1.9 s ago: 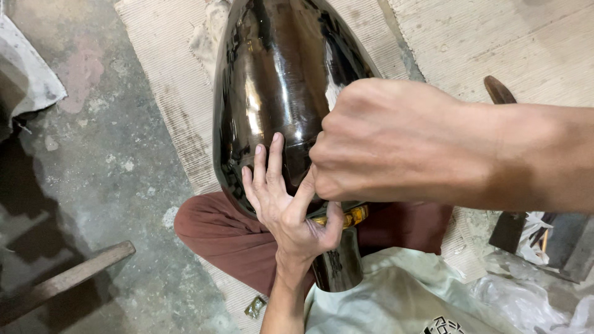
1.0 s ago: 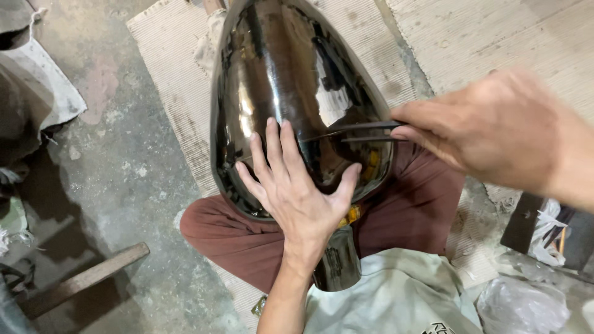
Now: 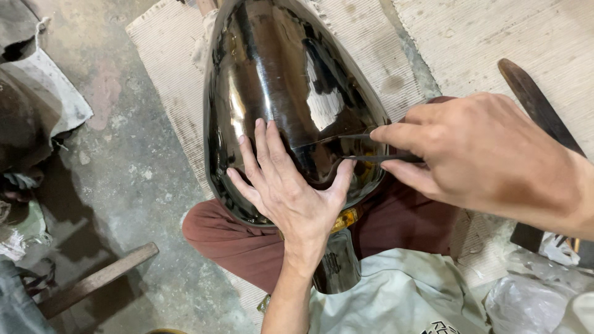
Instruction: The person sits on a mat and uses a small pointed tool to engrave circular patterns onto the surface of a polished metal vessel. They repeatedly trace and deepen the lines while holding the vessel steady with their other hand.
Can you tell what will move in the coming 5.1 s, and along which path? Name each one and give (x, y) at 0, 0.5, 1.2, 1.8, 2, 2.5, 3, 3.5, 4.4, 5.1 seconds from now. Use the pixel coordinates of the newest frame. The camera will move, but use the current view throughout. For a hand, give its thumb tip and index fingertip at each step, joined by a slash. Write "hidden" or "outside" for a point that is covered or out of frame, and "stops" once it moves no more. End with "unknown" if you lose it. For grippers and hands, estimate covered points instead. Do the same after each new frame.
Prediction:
small pointed metal divider compass: (382, 152) (398, 118) (416, 79) (394, 120) (419, 107) (392, 84) (409, 85) (387, 108) (397, 104) (389, 159)
left hand: (346, 164)/(267, 122) (326, 179)/(274, 121) (215, 154)/(196, 134) (219, 153)/(225, 130) (220, 161)/(223, 141) (196, 149)/(205, 121) (187, 136)/(200, 123) (217, 136)/(235, 133) (197, 151)/(213, 126) (362, 196)/(356, 162)
right hand: (386, 169)/(380, 133) (373, 152)/(399, 156) (393, 74)/(390, 98) (378, 113)/(384, 117) (400, 99)/(397, 109) (376, 81)/(377, 103) (391, 78)/(376, 91) (371, 97)/(379, 112) (385, 108)/(394, 121) (399, 179)/(396, 145)

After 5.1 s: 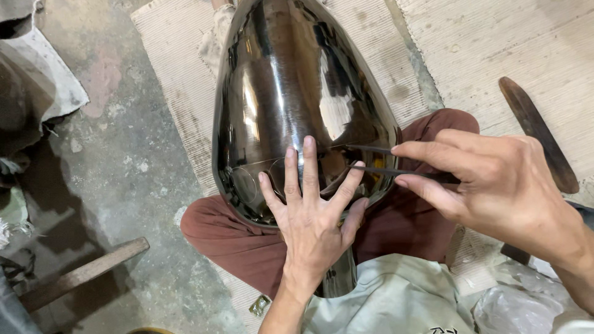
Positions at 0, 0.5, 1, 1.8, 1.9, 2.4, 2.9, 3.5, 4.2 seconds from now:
small pointed metal divider compass: (394, 165) (393, 166) (390, 166) (384, 163) (380, 163) (383, 152) (387, 141) hidden hidden
right hand: (403, 185)/(402, 152) (402, 183)/(397, 146) (399, 183)/(395, 148) (396, 178)/(398, 150) (392, 176)/(391, 150) (389, 156)/(365, 152) (417, 141)/(371, 127) (372, 149)/(405, 145) (386, 168)/(376, 156)

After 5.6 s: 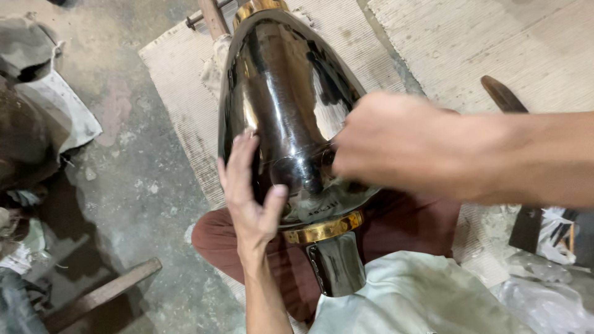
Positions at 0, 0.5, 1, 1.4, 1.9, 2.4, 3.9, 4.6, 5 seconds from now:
small pointed metal divider compass: hidden (392, 109) (397, 118) (440, 140) (389, 169) (389, 170) hidden (382, 164) (380, 163)
left hand: (284, 183)/(253, 136) (236, 170)/(213, 147) (210, 182)/(210, 144) (266, 196)/(253, 184) (366, 205)/(357, 169) (368, 204)/(358, 170) (336, 208)/(325, 208) (370, 200)/(356, 164) (370, 201)/(355, 163)
right hand: (373, 147)/(393, 147) (379, 104)/(367, 118) (383, 113)/(383, 128) (422, 156)/(424, 130) (397, 188)/(389, 153) (400, 190)/(388, 153) (385, 168)/(367, 153) (386, 179)/(382, 146) (382, 178)/(379, 146)

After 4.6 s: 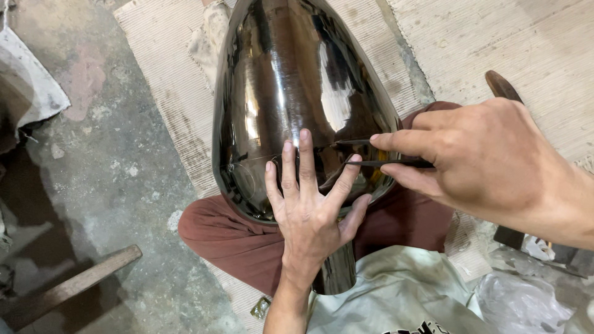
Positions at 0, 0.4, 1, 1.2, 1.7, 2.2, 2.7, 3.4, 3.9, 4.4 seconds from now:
small pointed metal divider compass: (385, 158) (383, 157) hidden hidden hidden (374, 161) (374, 160) (385, 147) (392, 138) (382, 160)
left hand: (368, 193)/(357, 156) (367, 194)/(356, 156) (317, 198)/(308, 194) (318, 198)/(311, 194) (318, 195)/(313, 191) (360, 197)/(353, 161) (361, 196)/(355, 162) (324, 205)/(314, 200) (329, 204)/(323, 195) (383, 178)/(352, 151)
right hand: (388, 174)/(386, 139) (385, 173)/(384, 139) (388, 162)/(373, 148) (395, 168)/(399, 144) (382, 154)/(386, 140) (386, 182)/(371, 145) (392, 181)/(372, 146) (380, 167)/(395, 140) (420, 139)/(369, 130) (390, 152)/(414, 151)

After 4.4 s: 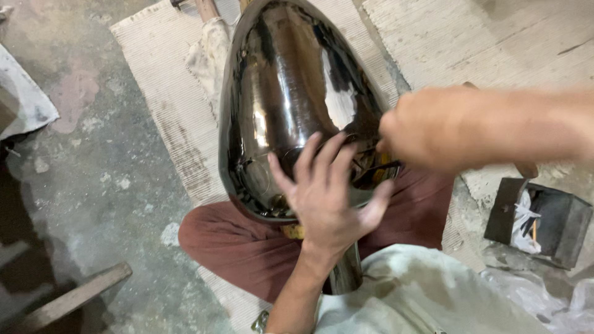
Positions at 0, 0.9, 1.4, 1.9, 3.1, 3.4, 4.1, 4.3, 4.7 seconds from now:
polished dark metal vessel with brass rings: (303, 119) (306, 115) (306, 114) (301, 115) (290, 126) (294, 124) (302, 124) stops
small pointed metal divider compass: (381, 162) hidden hidden hidden (382, 123) (411, 128) (389, 158) stops
left hand: (383, 178)/(353, 153) (334, 192)/(296, 119) (324, 193)/(290, 118) (319, 200)/(284, 125) (181, 168)/(207, 147) (216, 183)/(198, 170) (361, 197)/(356, 159) stops
right hand: (389, 153)/(411, 152) (407, 181)/(386, 171) (406, 184)/(385, 138) (390, 146)/(411, 128) (374, 116)/(375, 139) (399, 142)/(394, 138) (396, 177)/(384, 139) stops

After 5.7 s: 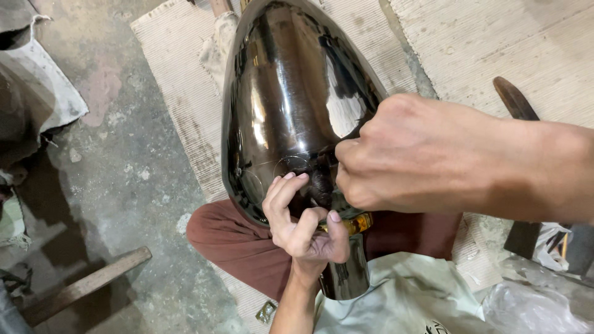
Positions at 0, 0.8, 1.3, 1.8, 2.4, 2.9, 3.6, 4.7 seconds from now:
small pointed metal divider compass: hidden (389, 158) (383, 156) (375, 154) hidden hidden (370, 146) hidden
left hand: (332, 210)/(322, 216) (371, 195)/(361, 159) (368, 194)/(358, 161) (367, 197)/(355, 166) (321, 190)/(292, 158) (325, 189)/(295, 158) (328, 179)/(299, 141) (336, 189)/(311, 119)
right hand: (393, 181)/(382, 157) (393, 180)/(388, 142) (384, 170)/(378, 138) (399, 156)/(386, 136) (398, 164)/(382, 143) (409, 165)/(400, 139) (402, 143)/(429, 151) (375, 172)/(372, 166)

